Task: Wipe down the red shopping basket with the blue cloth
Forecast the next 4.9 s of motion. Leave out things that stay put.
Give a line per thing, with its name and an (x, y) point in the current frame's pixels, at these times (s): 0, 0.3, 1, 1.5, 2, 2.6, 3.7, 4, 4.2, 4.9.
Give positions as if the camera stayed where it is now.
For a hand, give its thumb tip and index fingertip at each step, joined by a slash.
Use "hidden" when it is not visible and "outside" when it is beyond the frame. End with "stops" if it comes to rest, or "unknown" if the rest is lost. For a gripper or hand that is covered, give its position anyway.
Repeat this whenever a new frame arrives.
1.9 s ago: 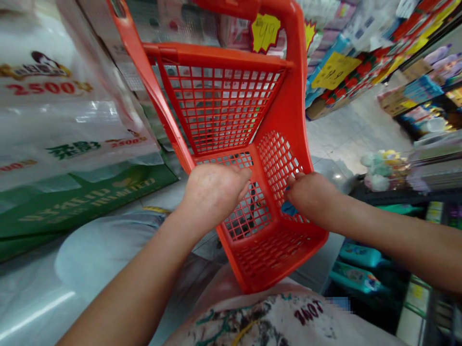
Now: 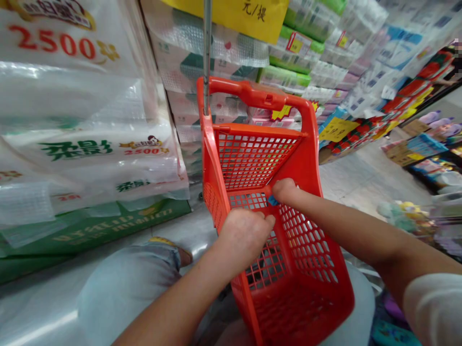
red shopping basket cart: (267, 211) (266, 210) (271, 211) (271, 215) (271, 209) (268, 211) (262, 194) (265, 194) (264, 200) (274, 206)
blue cloth: (273, 201) (278, 191) (294, 155) (300, 221) (323, 248) (334, 235) (305, 157) (308, 138) (313, 193) (323, 225)
left hand: (263, 227)/(264, 229) (263, 228)/(263, 230) (261, 227)/(263, 228) (265, 226)/(262, 226) (270, 224)/(260, 223) (266, 226)/(256, 225) (258, 230)/(254, 234) (258, 229)/(254, 232) (259, 225)/(255, 227) (275, 215)/(265, 212)

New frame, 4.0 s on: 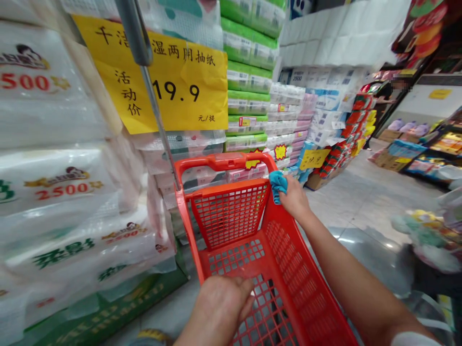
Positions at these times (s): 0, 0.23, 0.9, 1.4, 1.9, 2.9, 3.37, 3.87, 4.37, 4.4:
red shopping basket cart: (249, 250) (249, 258) (259, 264) (265, 253) (272, 256) (288, 292) (280, 286) (267, 279) (265, 273) (265, 274)
blue cloth: (278, 185) (298, 238) (317, 275) outside outside outside outside (227, 318) (221, 262) (219, 253)
left hand: (247, 297)/(244, 303) (246, 292)/(244, 296) (260, 275)/(252, 272) (258, 267)/(252, 260) (262, 260)/(258, 257) outside outside/(204, 315) (201, 259)/(205, 249) (210, 249)/(211, 233) (210, 249)/(212, 233)
right hand: (282, 192)/(281, 180) (306, 250)/(298, 230) (336, 297)/(316, 268) outside outside outside outside (244, 319)/(218, 292) (232, 270)/(214, 250) (230, 266)/(214, 246)

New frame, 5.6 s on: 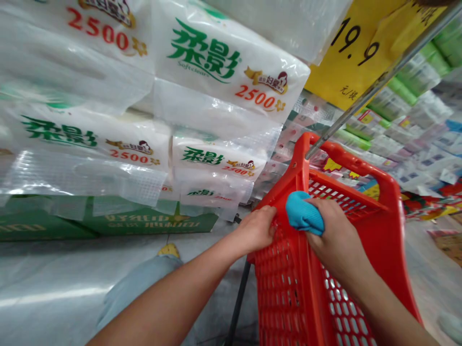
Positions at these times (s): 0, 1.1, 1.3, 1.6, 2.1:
red shopping basket cart: (328, 255) (326, 262) (326, 263) (337, 267) (346, 262)
blue cloth: (303, 213) (282, 228) (309, 196) (290, 207) (269, 218)
right hand: (307, 214)/(302, 194) (302, 220)/(291, 218) (311, 212)/(307, 189) (284, 235)/(279, 234) (266, 217)/(265, 211)

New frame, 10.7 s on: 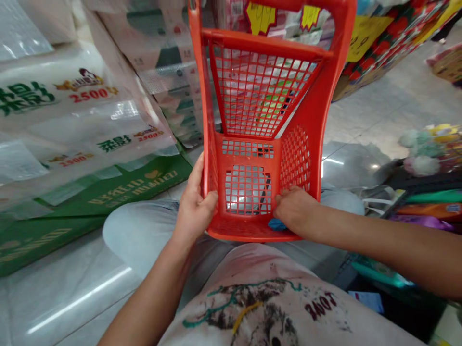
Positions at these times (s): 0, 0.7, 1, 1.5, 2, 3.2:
red shopping basket cart: (260, 135) (288, 127) (307, 127) (309, 128) (302, 125) (273, 119)
blue cloth: (277, 223) (286, 193) (289, 198) (295, 185) (303, 197) (301, 137)
left hand: (222, 190)/(207, 151) (229, 162)/(227, 137) (271, 217)/(258, 222) (251, 195)/(243, 204) (249, 193)/(242, 204) (229, 178)/(215, 186)
right hand: (284, 211)/(283, 217) (292, 184)/(288, 191) (294, 192)/(294, 198) (291, 181)/(296, 182) (327, 189)/(298, 194) (296, 160)/(288, 134)

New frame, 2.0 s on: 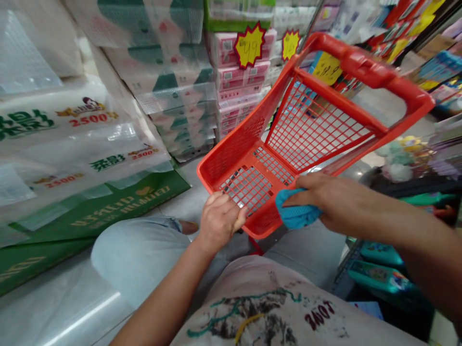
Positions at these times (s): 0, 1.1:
red shopping basket cart: (289, 144) (263, 138)
blue cloth: (296, 210) (289, 154)
left hand: (245, 208)/(239, 220) (225, 194)/(212, 203)
right hand: (316, 201)/(290, 206) (287, 175)/(277, 151)

